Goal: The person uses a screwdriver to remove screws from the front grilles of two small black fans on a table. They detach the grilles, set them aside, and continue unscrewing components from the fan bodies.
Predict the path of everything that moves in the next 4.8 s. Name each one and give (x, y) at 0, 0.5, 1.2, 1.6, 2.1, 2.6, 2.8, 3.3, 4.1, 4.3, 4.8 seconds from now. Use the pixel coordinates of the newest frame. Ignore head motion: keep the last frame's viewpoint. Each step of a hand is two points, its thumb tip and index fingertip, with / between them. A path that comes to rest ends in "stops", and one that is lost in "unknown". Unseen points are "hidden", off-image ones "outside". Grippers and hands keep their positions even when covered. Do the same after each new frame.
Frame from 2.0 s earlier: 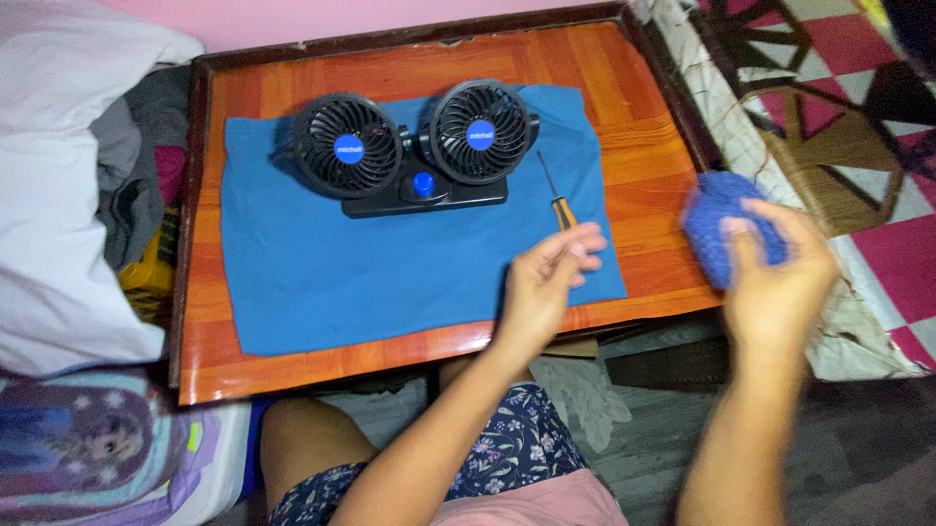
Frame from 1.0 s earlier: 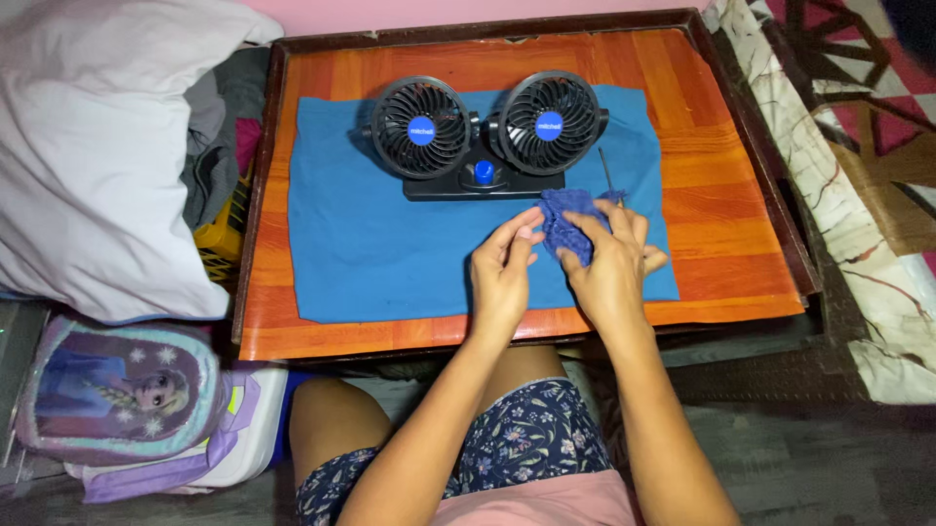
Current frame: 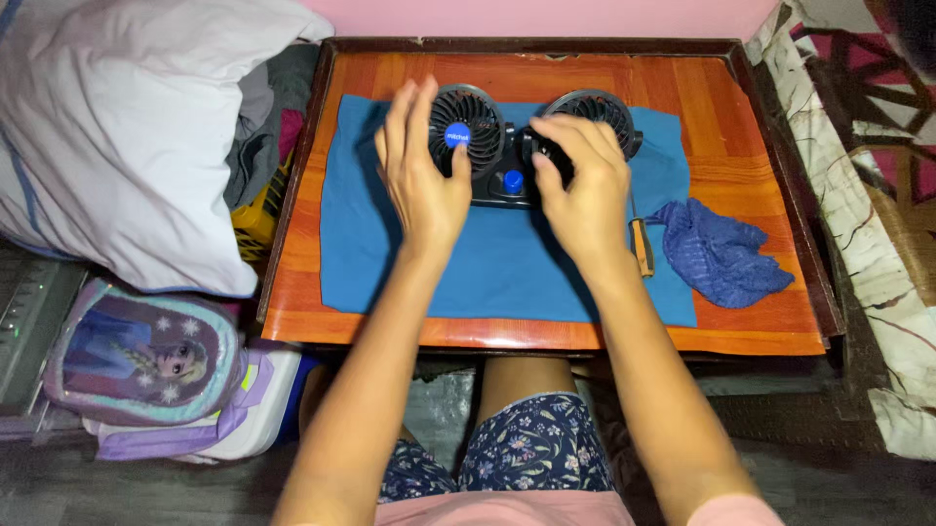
black dual-head fan: (515, 146) (518, 139) (534, 157) (528, 147) (531, 143) (534, 151) (530, 152) (528, 151) (534, 146) stops
orange-handled screwdriver: (638, 228) (638, 228) (638, 228) (638, 228) (664, 214) (690, 200) (661, 200) (518, 154) (497, 158) (502, 152) (491, 163)
left hand: (461, 153)/(433, 92) (458, 149)/(438, 107) (399, 166)/(464, 170) (450, 141)/(472, 152) (457, 142)/(469, 148) (468, 155)/(476, 158) (467, 159)/(476, 158) (470, 160)/(476, 156) stops
right hand: (538, 161)/(539, 120) (477, 138)/(479, 90) (492, 176)/(476, 141) (491, 162)/(475, 124) (606, 215)/(621, 179) (675, 221)/(702, 202) (655, 189)/(687, 166) (522, 149)/(567, 115) (491, 164)/(527, 120) (496, 153)/(529, 114) (511, 159)/(520, 118)

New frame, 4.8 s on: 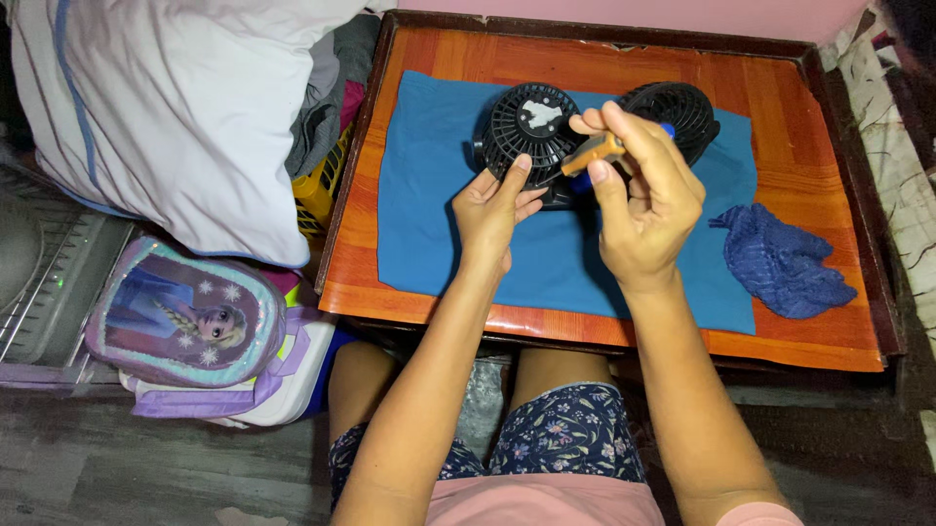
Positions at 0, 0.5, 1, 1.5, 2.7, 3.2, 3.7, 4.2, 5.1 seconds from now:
right hand: (586, 157)/(602, 115) (571, 167)/(599, 128) (567, 164)/(579, 126) (572, 169)/(588, 125) (564, 164)/(599, 110) (552, 161)/(585, 119) (573, 155)/(582, 111) (564, 166)/(580, 122) (559, 153)/(584, 116)

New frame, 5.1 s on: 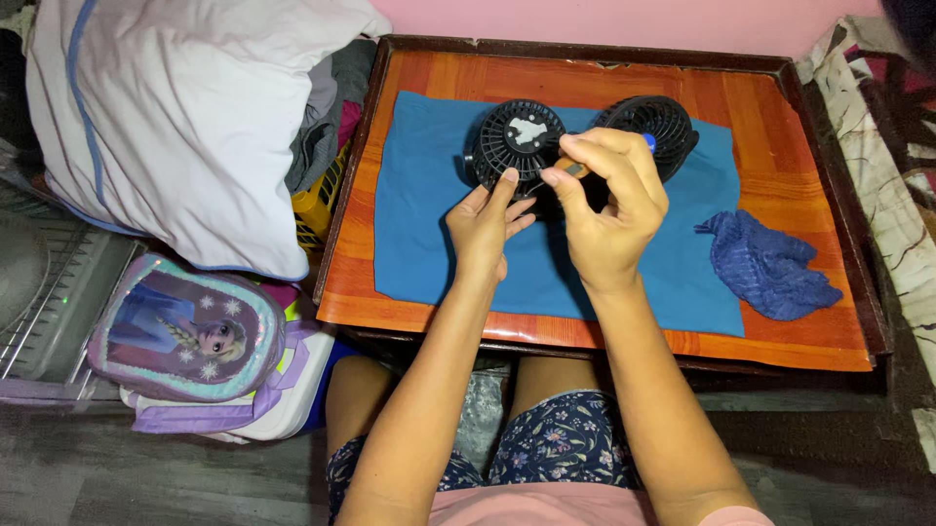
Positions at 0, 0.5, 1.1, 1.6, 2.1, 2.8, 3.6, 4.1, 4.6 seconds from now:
orange-handled screwdriver: (563, 168) (561, 161) (554, 166) (550, 163) (551, 161) (562, 165) (553, 165) (560, 169) (545, 180)
right hand: (547, 164)/(567, 129) (550, 160)/(567, 117) (553, 169)/(568, 122) (542, 162)/(557, 112) (552, 160)/(565, 115) (539, 162)/(570, 116) (529, 166)/(558, 117) (564, 152)/(572, 133) (564, 134)/(565, 153)

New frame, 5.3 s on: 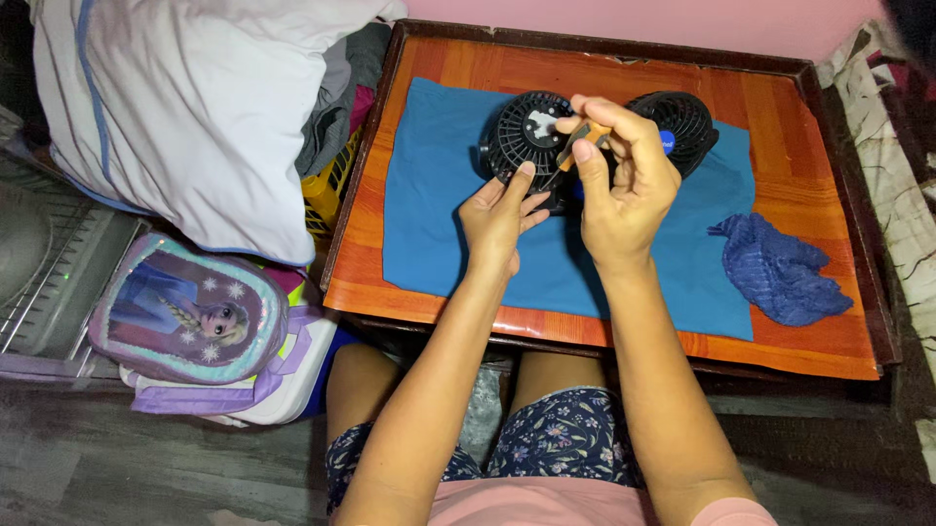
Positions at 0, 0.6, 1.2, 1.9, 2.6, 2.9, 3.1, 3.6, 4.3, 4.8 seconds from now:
orange-handled screwdriver: (573, 150) (572, 155) (572, 152) (577, 150) (589, 163) (592, 169) (593, 171) (580, 183) (586, 187) (627, 175)
tiny silver screw: hidden hidden hidden hidden hidden hidden hidden (528, 204) (428, 211) (435, 220)
left hand: (529, 167)/(531, 164) (527, 167)/(529, 165) (527, 167)/(529, 164) (528, 166)/(531, 164) (526, 180)/(538, 180) (538, 193)/(549, 199) (539, 193)/(550, 194) (522, 205)/(527, 210) (440, 210)/(434, 204) (510, 146)/(469, 172)
right hand: (570, 137)/(588, 106) (550, 151)/(580, 119) (572, 147)/(589, 98) (557, 146)/(576, 101) (589, 152)/(612, 117) (591, 158)/(613, 127) (589, 160)/(612, 130) (577, 173)/(603, 145) (595, 182)/(640, 147) (650, 175)/(702, 152)

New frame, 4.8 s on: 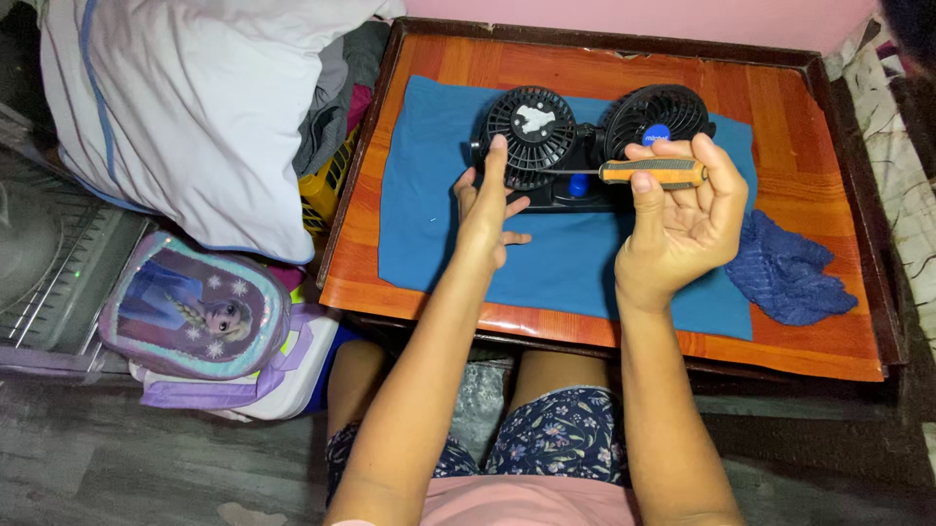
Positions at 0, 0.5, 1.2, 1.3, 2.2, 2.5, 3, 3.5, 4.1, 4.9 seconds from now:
black dual-head fan: (586, 149) (583, 149) (574, 156) (580, 156) (595, 148) (598, 149) (597, 148) (596, 124) (596, 155) (593, 160)
orange-handled screwdriver: (617, 171) (620, 164) (616, 156) (615, 153) (638, 140) (636, 138) (645, 147) (686, 163) (679, 177) (567, 266)
left hand: (505, 143)/(468, 169) (521, 171)/(471, 158) (494, 147)/(443, 115) (513, 129)/(462, 88) (558, 137)/(543, 80) (552, 137)/(539, 84) (552, 132)/(536, 81) (540, 108)/(502, 77) (565, 153)/(528, 108) (518, 183)/(491, 134)
right hand: (641, 170)/(693, 146) (644, 161)/(697, 137) (643, 154)/(702, 133) (642, 150)/(703, 131) (633, 141)/(688, 136) (621, 138)/(674, 132) (633, 150)/(689, 142) (689, 176)/(750, 178) (698, 186)/(754, 187) (577, 261)/(601, 245)

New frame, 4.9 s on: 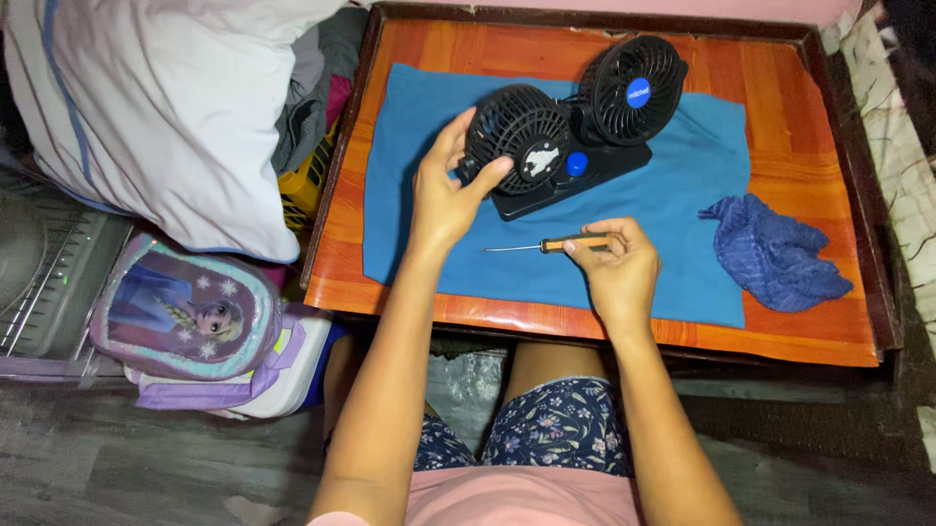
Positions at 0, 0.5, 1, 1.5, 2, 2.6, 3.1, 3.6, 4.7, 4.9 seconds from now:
black dual-head fan: (572, 131) (565, 126) (564, 115) (561, 113) (567, 116) (570, 125) stops
orange-handled screwdriver: (554, 244) (527, 238) (527, 238) (527, 238) (527, 238) (563, 228) (607, 163) (593, 144) (578, 116) (567, 126)
left hand: (504, 161)/(474, 112) (496, 198)/(481, 162) (521, 203)/(477, 169) (519, 201)/(476, 159) (511, 197)/(476, 158) (504, 120)/(514, 141) (504, 125)/(515, 149) stops
right hand: (567, 240)/(591, 222) (482, 187)/(547, 81) (493, 159)/(523, 58) (553, 153)/(458, 105) (531, 149)/(482, 51) (585, 243)/(587, 218) (631, 144)/(668, 104) (594, 128)/(637, 95) (563, 113)/(591, 71) (573, 128)/(585, 73)

